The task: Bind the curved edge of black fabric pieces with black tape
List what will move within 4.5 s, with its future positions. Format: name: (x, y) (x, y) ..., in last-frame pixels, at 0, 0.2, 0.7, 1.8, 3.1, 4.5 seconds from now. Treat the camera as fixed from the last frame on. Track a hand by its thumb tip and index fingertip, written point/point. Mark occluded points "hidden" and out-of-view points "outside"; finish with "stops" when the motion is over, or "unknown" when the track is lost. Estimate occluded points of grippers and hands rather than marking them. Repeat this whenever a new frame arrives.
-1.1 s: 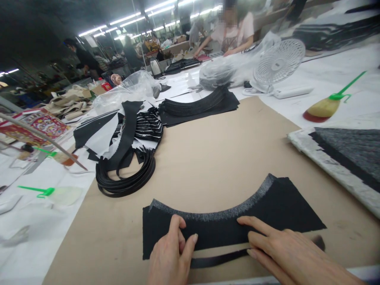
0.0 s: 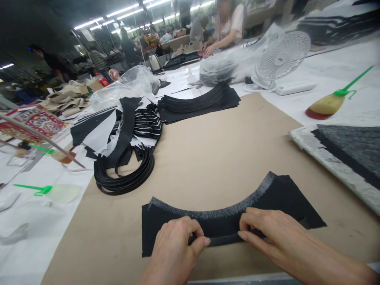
black tape strip: (224, 239) (221, 232) (218, 222) (216, 218) (215, 218) (226, 218)
left hand: (203, 238)/(203, 244) (201, 232)/(201, 239) (202, 219)/(200, 226) (201, 215)/(199, 224) (199, 216)/(198, 213) (216, 233)/(226, 220)
right hand: (242, 230)/(247, 240) (241, 226)/(246, 235) (234, 215)/(236, 224) (232, 210)/(234, 221) (234, 212)/(230, 212) (257, 203)/(262, 212)

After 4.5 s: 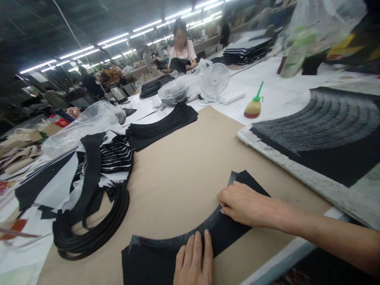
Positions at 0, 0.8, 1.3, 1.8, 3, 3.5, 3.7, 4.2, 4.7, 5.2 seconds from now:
black tape strip: (205, 233) (211, 224) (212, 224) (213, 222) (213, 222) (214, 221) (213, 221) (213, 221) (209, 226) (202, 232)
left hand: (200, 253)/(206, 234) (218, 234)/(223, 216) (221, 228)/(222, 212) (224, 224)/(224, 211) (220, 221)/(225, 210) unknown
right hand: (225, 206)/(231, 213) (230, 199)/(234, 194) (235, 184)/(236, 185) (235, 184)/(235, 185) (235, 183)/(236, 177) (240, 183)/(239, 180) (239, 182)/(237, 182) (247, 187)/(234, 187) (244, 200)/(229, 190) (242, 216)/(227, 206)

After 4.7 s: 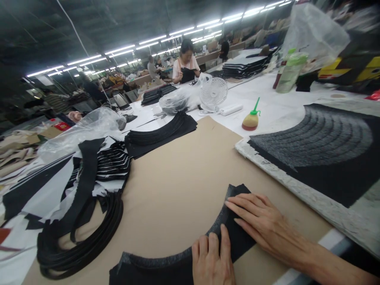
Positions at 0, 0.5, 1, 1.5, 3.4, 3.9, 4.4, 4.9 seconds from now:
black tape strip: (205, 244) (198, 251) (188, 257) (191, 252) hidden hidden (196, 246) (194, 254)
left hand: (221, 243)/(223, 226) (226, 252)/(222, 229) (141, 276)/(149, 261) (140, 267)/(143, 269) unknown
right hand: (241, 217)/(226, 205) (239, 235)/(224, 223) (194, 272)/(172, 277) (192, 267)/(172, 270) unknown

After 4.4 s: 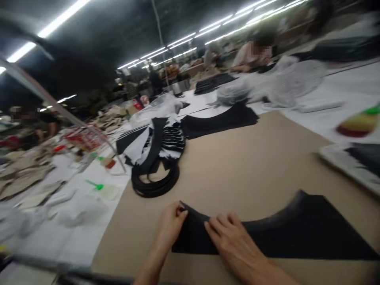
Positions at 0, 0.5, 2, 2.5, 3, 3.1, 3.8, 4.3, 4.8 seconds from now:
black tape strip: (245, 226) (242, 232) (239, 231) (240, 231) (237, 232) (237, 232) stops
black curved fabric piece: (261, 241) (261, 241) (261, 241) (261, 241) (261, 241) (251, 241) stops
right hand: (210, 238)/(204, 229) (215, 237)/(202, 228) (217, 240)/(202, 227) (217, 241)/(201, 228) (206, 230)/(197, 227) (199, 226)/(193, 219) (192, 215)/(189, 216) (194, 217)/(188, 220) (196, 222)/(187, 221)

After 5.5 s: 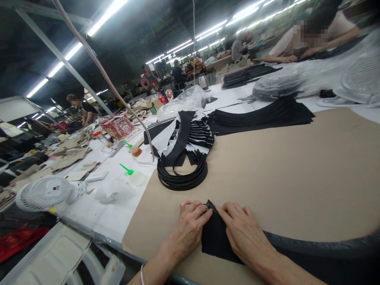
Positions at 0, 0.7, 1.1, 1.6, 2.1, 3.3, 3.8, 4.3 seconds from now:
black tape strip: (288, 248) (285, 247) (283, 246) (280, 245) (281, 246) hidden hidden hidden
black curved fabric piece: (300, 261) (298, 261) (297, 257) (295, 255) (297, 256) (222, 240) (210, 225) (221, 238)
left hand: (204, 219)/(215, 212) (203, 221)/(214, 212) (202, 222)/(213, 212) (203, 224)/(213, 212) (203, 224)/(213, 213) (203, 224)/(213, 214) (201, 227)/(201, 221) (198, 223)/(198, 221)
right hand: (231, 224)/(216, 214) (224, 222)/(212, 209) (223, 221)/(211, 206) (213, 225)/(209, 207) (218, 220)/(209, 205) (227, 218)/(211, 212) unknown

